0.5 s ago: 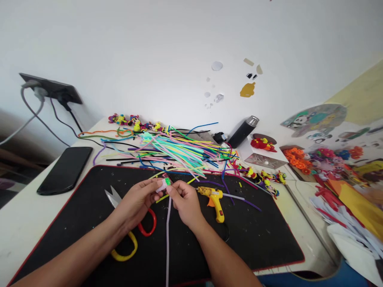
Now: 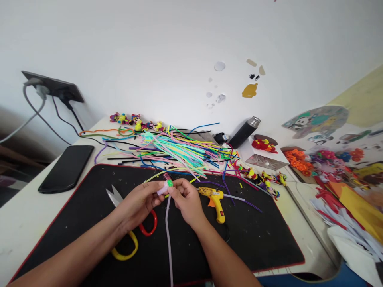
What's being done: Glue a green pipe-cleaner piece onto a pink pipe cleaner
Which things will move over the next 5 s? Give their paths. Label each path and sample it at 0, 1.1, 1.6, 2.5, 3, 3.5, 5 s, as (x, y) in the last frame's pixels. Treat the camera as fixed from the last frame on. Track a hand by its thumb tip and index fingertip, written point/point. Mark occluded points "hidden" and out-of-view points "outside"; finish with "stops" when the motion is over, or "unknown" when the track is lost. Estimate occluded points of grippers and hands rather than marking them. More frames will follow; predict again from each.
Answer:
left hand: (168, 183)/(167, 186) (169, 186)/(167, 191) (171, 184)/(171, 190) (170, 194)/(169, 186) (167, 189)/(166, 183) (171, 186)/(166, 184) (169, 184)/(168, 184)

